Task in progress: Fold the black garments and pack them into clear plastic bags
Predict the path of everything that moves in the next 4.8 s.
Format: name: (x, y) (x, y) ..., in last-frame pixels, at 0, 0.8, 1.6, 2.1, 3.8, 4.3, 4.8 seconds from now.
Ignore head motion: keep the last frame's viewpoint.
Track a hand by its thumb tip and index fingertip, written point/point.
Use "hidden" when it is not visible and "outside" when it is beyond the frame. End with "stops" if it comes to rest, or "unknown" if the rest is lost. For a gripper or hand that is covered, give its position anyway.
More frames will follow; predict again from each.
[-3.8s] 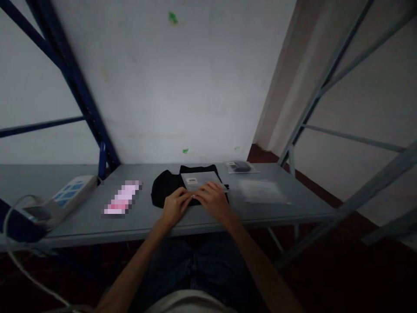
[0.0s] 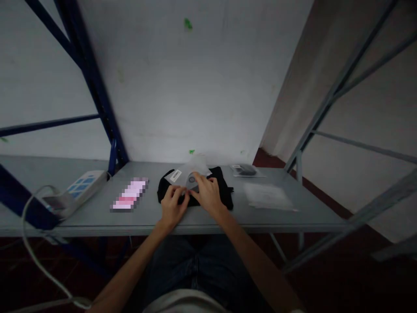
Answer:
clear plastic bag with barcode label: (188, 172) (182, 177) (181, 174) (181, 173) (180, 175) (174, 183) (180, 172)
small folded black garment: hidden (209, 183) (208, 183) (207, 182) (201, 183) (193, 187) (192, 182)
left hand: (187, 192)/(187, 190) (181, 189)/(183, 187) (181, 189)/(183, 180) (181, 189)/(183, 180) (186, 192)/(191, 184) (187, 193)/(192, 190) (185, 191)/(183, 181)
right hand: (190, 190)/(192, 173) (208, 182)/(211, 181) unknown

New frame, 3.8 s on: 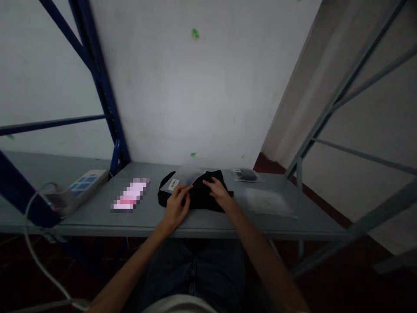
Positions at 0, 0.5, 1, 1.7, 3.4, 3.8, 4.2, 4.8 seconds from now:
clear plastic bag with barcode label: (182, 177) (176, 185) (182, 174) (184, 175) (186, 178) (187, 179) stops
small folded black garment: (202, 186) (194, 189) (193, 184) (190, 185) stops
left hand: (188, 194)/(193, 186) (189, 195)/(194, 193) (186, 193)/(185, 183) (179, 190)/(184, 181) (183, 192)/(188, 182) (185, 190)/(188, 185) (181, 186)/(182, 186) (203, 193)/(204, 193)
right hand: (203, 181)/(205, 176) (189, 182)/(190, 183) (193, 179)/(195, 174) (193, 183)/(195, 177) (187, 178)/(189, 172) (191, 187)/(192, 186) (208, 188)/(206, 182) (205, 191)/(203, 192)

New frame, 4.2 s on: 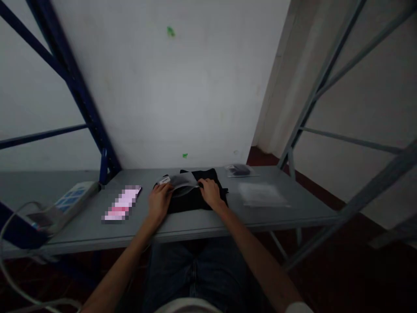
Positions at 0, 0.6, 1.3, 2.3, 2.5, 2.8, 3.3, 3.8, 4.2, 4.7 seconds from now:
clear plastic bag with barcode label: (179, 183) (178, 185) (188, 192) (197, 181) (196, 183) stops
small folded black garment: (181, 183) (180, 186) (188, 192) (197, 181) stops
left hand: (173, 190)/(174, 190) (195, 194)/(197, 193) (168, 205)/(167, 203) (180, 182)/(178, 184) (180, 187)/(179, 186) (189, 212)/(190, 199) (188, 216)/(191, 203) stops
right hand: (202, 188)/(199, 183) (199, 192)/(197, 193) (216, 197)/(209, 194) (215, 176)/(215, 178) (215, 182)/(213, 180) (205, 209)/(202, 197) (203, 214)/(202, 199) stops

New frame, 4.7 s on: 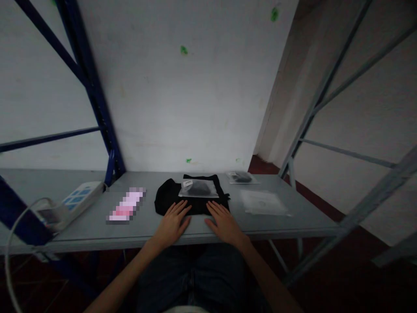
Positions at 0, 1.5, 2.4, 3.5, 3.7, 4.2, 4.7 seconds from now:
clear plastic bag with barcode label: (198, 188) (198, 188) (198, 188) (198, 188) (197, 188) (197, 186) (215, 171)
small folded black garment: (199, 188) (199, 188) (199, 188) (199, 188) (197, 189) (196, 187) (215, 171)
right hand: (205, 220)/(205, 204) (206, 220)/(204, 204) (205, 220)/(204, 205) (203, 216)/(202, 200) (194, 205)/(195, 187) (199, 195)/(192, 182) (221, 174)/(215, 168)

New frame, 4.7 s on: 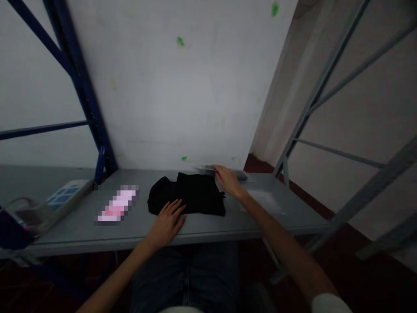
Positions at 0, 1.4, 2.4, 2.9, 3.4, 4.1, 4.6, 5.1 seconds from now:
clear plastic bag with barcode label: (211, 170) (237, 172) stops
small folded black garment: (211, 170) (238, 172) stops
left hand: (185, 217)/(187, 206) (158, 192)/(154, 185) (146, 192)/(135, 184) (176, 173)/(174, 170) (182, 174)/(181, 172) (175, 199)/(180, 194) (164, 178)/(162, 179) (149, 203)/(161, 196)
right hand: (217, 173)/(211, 166) (199, 202)/(193, 198) (199, 203)/(194, 201) (212, 179)/(208, 175) (214, 176)/(211, 173) (223, 196)/(215, 192) (216, 195)/(212, 192) (222, 212)/(217, 207)

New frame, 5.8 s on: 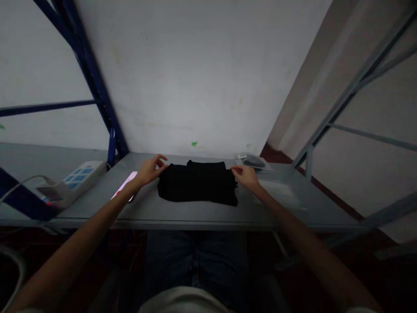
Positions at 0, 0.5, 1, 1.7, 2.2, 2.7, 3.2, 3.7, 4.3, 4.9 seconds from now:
black garment: (197, 181) (195, 184) (196, 184) (205, 184) (199, 186) (198, 186) (211, 187) (209, 185) (209, 186) (205, 188)
left hand: (168, 168)/(167, 163) (168, 175)/(162, 169) (174, 164)/(169, 151) (198, 171)/(193, 165) (184, 185)/(188, 178) (186, 176)/(194, 170) (214, 187)/(220, 174) (205, 186)/(205, 181) (200, 184)/(203, 180) (197, 189)/(198, 181)
right hand: (233, 172)/(230, 171) (187, 180)/(188, 166) (172, 187)/(184, 170) (224, 178)/(224, 169) (198, 188)/(201, 177) (193, 189)/(198, 177) (231, 181)/(229, 178) (220, 176)/(221, 179) (220, 179)/(221, 175) (266, 205)/(263, 196)

